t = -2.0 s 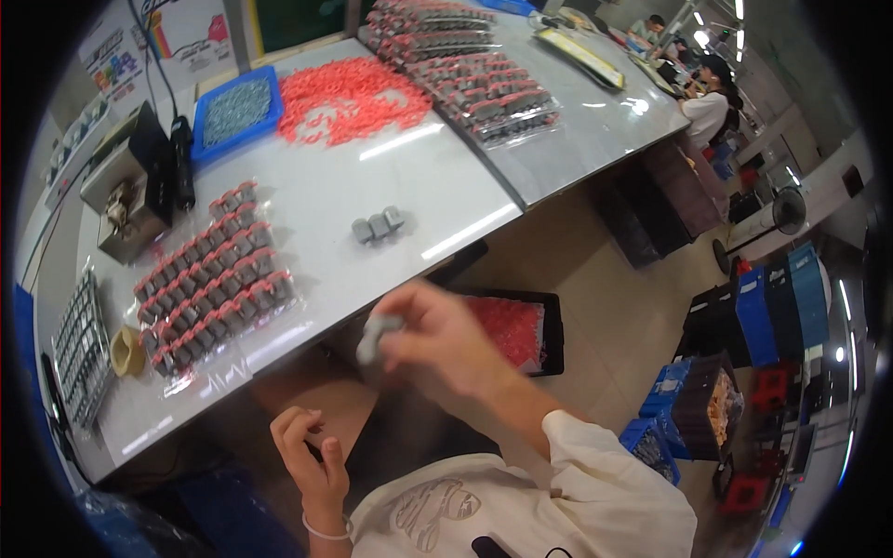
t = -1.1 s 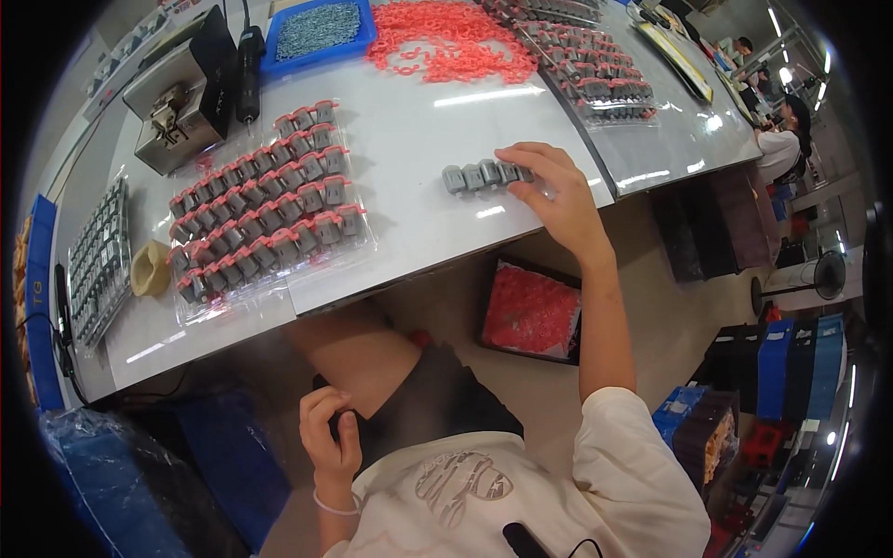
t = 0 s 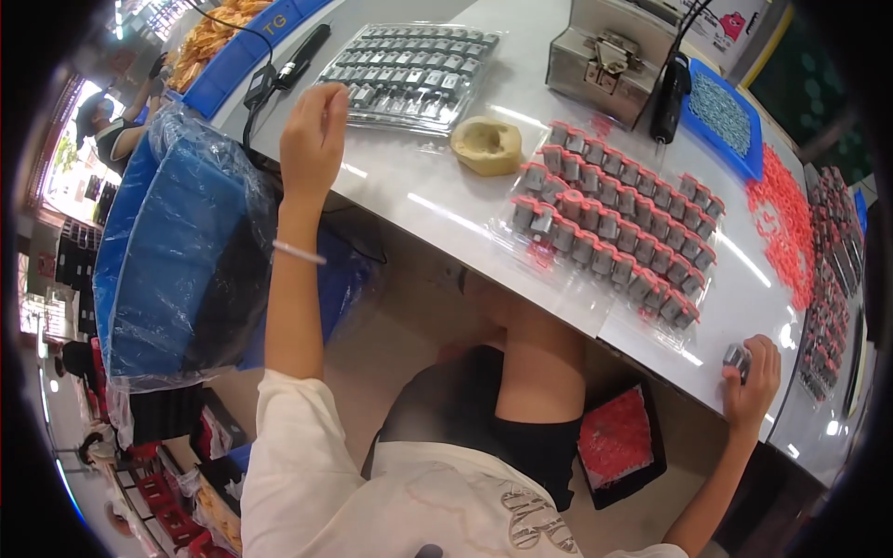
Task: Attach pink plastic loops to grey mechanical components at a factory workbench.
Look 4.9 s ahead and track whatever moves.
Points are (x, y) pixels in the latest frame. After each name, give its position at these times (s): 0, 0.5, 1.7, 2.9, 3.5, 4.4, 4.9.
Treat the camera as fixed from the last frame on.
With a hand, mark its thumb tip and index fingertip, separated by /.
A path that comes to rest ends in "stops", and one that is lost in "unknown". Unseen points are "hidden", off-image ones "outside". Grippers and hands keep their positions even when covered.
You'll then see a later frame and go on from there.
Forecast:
left hand: (346, 98)/(346, 96) (376, 86)/(369, 82) (362, 81)/(359, 82) (365, 78)/(354, 86) (350, 77)/(351, 95) (337, 90)/(347, 99) (352, 103)/(349, 100)
right hand: (729, 363)/(749, 348) (751, 366)/(764, 340) (762, 359)/(764, 349) stops

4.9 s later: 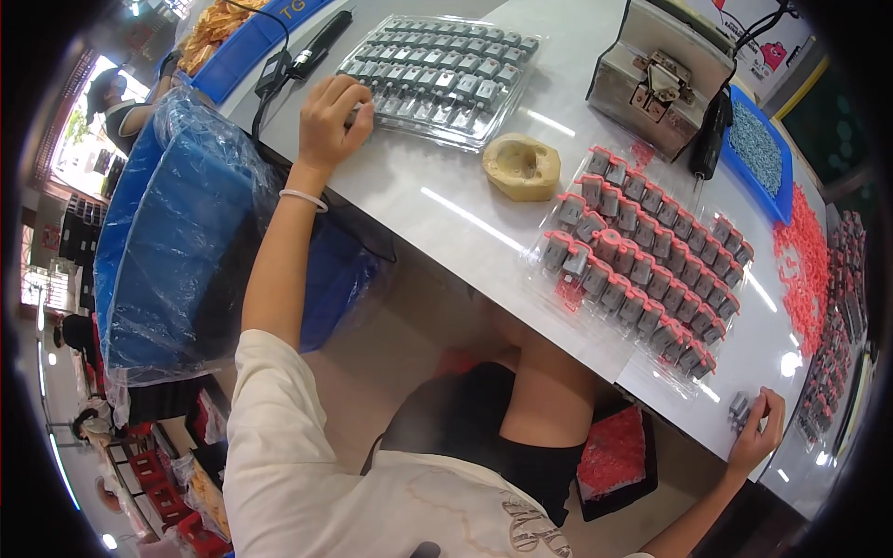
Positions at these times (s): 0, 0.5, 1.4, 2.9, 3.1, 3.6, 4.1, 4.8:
small grey motor: hidden hidden hidden hidden (320, 84) (291, 81) (491, 380) (557, 483)
small grey motor: hidden hidden hidden hidden hidden (278, 131) (440, 419) hidden
small grey motor: hidden hidden hidden hidden hidden (275, 150) (422, 438) (502, 492)
left hand: (368, 103)/(364, 99) (383, 139)/(377, 121) (395, 175)/(397, 152) (347, 80)/(316, 86) (346, 84)/(315, 105) (279, 75)/(298, 95) (456, 352)/(513, 380) (561, 486)/(579, 473)
right hand: (765, 399)/(764, 396) (765, 399)/(764, 394) (764, 396)/(763, 392) (765, 396)/(764, 393) (765, 397)/(764, 395) (765, 394)/(764, 390) (700, 435)/(705, 426) (553, 506)/(581, 495)

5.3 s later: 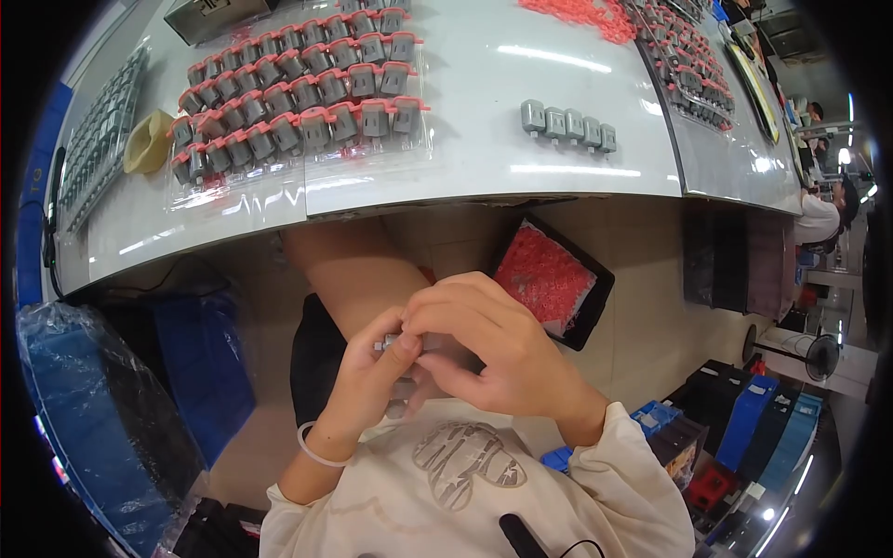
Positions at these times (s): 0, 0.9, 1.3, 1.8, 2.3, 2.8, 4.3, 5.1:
small grey motor: (389, 342) (629, 144) (616, 142) stops
small grey motor: hidden hidden hidden (412, 360) (404, 370) (611, 182) (631, 142) (631, 142)
small grey motor: hidden hidden hidden hidden (398, 393) (383, 366) (428, 356) (651, 141)
small grey motor: (396, 407) hidden hidden hidden (391, 412) (374, 408) (398, 408) (394, 399)
left hand: (411, 337)/(429, 326) (427, 356)/(446, 365) (416, 340)/(433, 351) (380, 314)/(446, 347) (364, 313)/(438, 333) (378, 319)/(413, 336) (382, 301)/(444, 315) (383, 308)/(426, 332)
right hand: (430, 359)/(418, 330) (629, 159)/(634, 130) (618, 159)/(612, 128) (435, 377)/(414, 339) (423, 382)/(410, 351) (608, 202)/(601, 162) (441, 368)/(434, 342) (650, 152)/(653, 132)

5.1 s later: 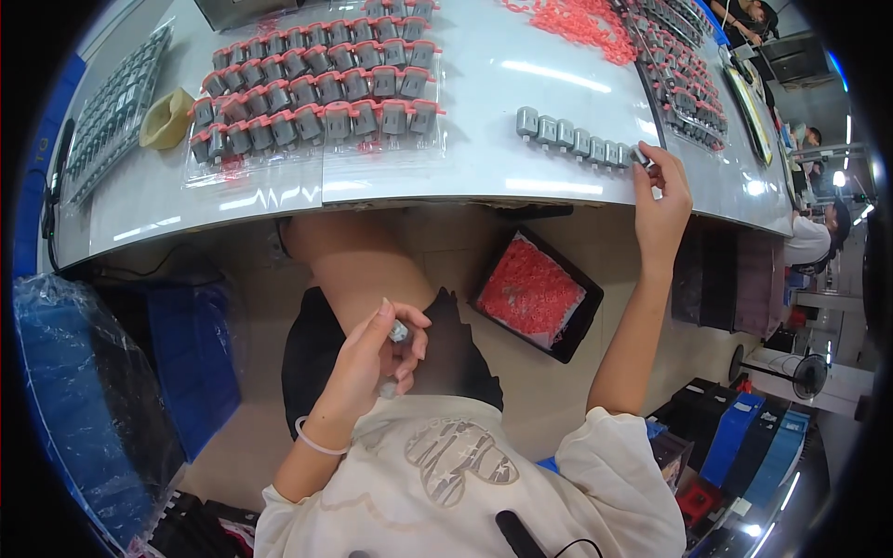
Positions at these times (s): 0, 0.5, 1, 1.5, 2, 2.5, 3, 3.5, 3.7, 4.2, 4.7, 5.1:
small grey motor: (399, 332) (399, 333) (395, 335) (424, 336) (654, 183) (645, 155) stops
small grey motor: (388, 389) (387, 389) (384, 391) (380, 386) (375, 381) (377, 378) (378, 380) (375, 380) (376, 381) (386, 370) (431, 336) (661, 173)
left hand: (382, 299)/(422, 325) (386, 301)/(421, 325) (381, 303)/(415, 329) (385, 292)/(443, 314) (348, 290)/(387, 310) (356, 295)/(390, 313) (360, 298)/(389, 313) (362, 301)/(386, 316) (363, 303)/(389, 316) (365, 293)/(392, 305) (362, 283)/(400, 286) (352, 291)/(376, 310)
right hand: (641, 167)/(645, 148) (639, 171)/(637, 153) (632, 169)/(632, 147) (421, 358)/(415, 318) (659, 176)/(663, 168) (649, 160)/(651, 146) (643, 170)/(639, 140) (641, 169)/(636, 141) (641, 169)/(635, 138) (565, 243)/(565, 220) (436, 344)/(432, 320) (664, 174)/(669, 157)

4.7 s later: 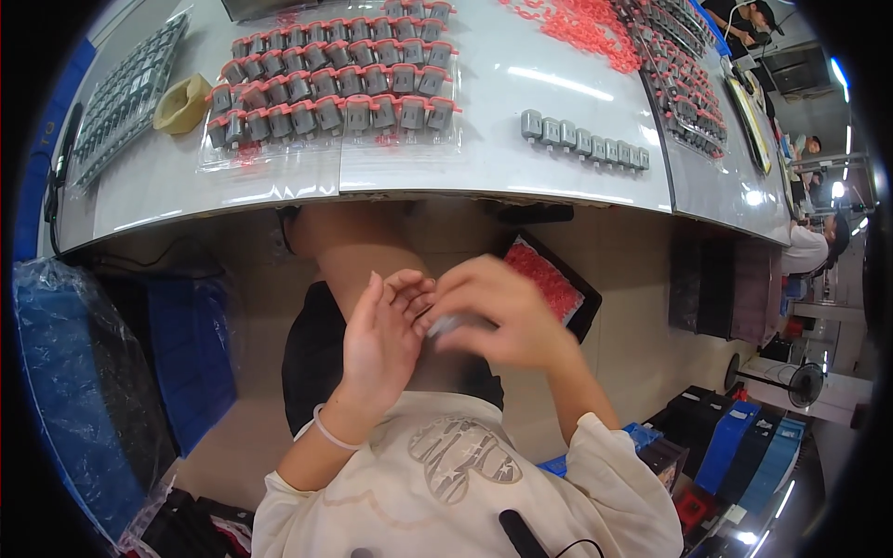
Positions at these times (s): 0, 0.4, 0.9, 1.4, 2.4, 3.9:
small grey motor: (444, 326) (666, 178) (654, 167) stops
left hand: (375, 274)/(413, 278) (364, 282)/(388, 301) (359, 284)/(376, 299) (351, 283)/(365, 298) (350, 292)/(360, 300) (341, 289)/(349, 296)
right hand: (448, 336)/(445, 311) (668, 179)/(674, 163) (654, 174)/(651, 157) (645, 178)/(643, 147) (637, 182)/(635, 146) (627, 148)/(637, 135)

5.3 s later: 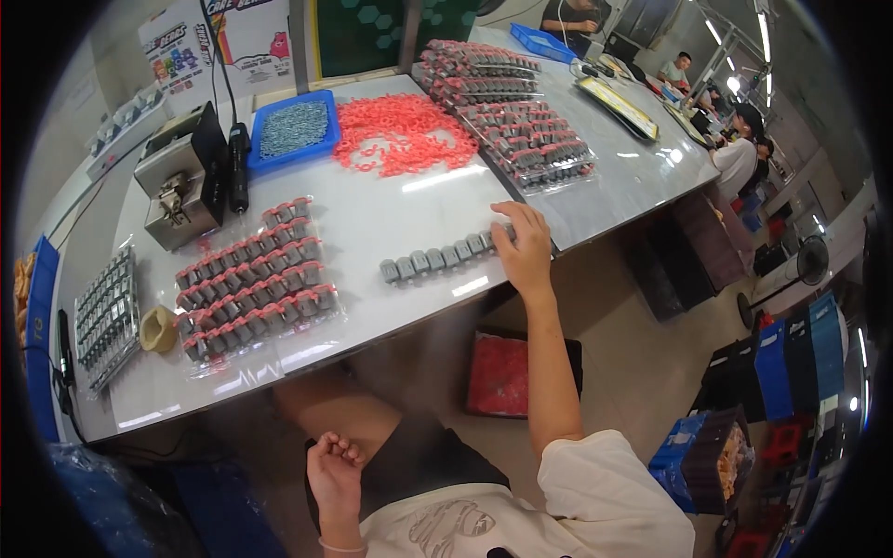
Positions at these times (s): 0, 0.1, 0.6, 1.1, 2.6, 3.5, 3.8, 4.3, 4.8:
left hand: (322, 440)/(330, 443) (320, 441)/(328, 444) (321, 443)/(330, 444) (320, 443)/(329, 444) (345, 446)/(355, 444) (255, 447)/(262, 444) (121, 394)/(127, 380) (128, 318)/(121, 301) (111, 312)/(110, 305)
right hand: (496, 227)/(497, 210) (495, 226)/(496, 209) (497, 224)/(498, 208) (498, 223)/(498, 207) (335, 296)/(322, 274) (326, 305)/(311, 283) (337, 302)/(326, 281) (346, 303)/(337, 290) (351, 304)/(336, 293)

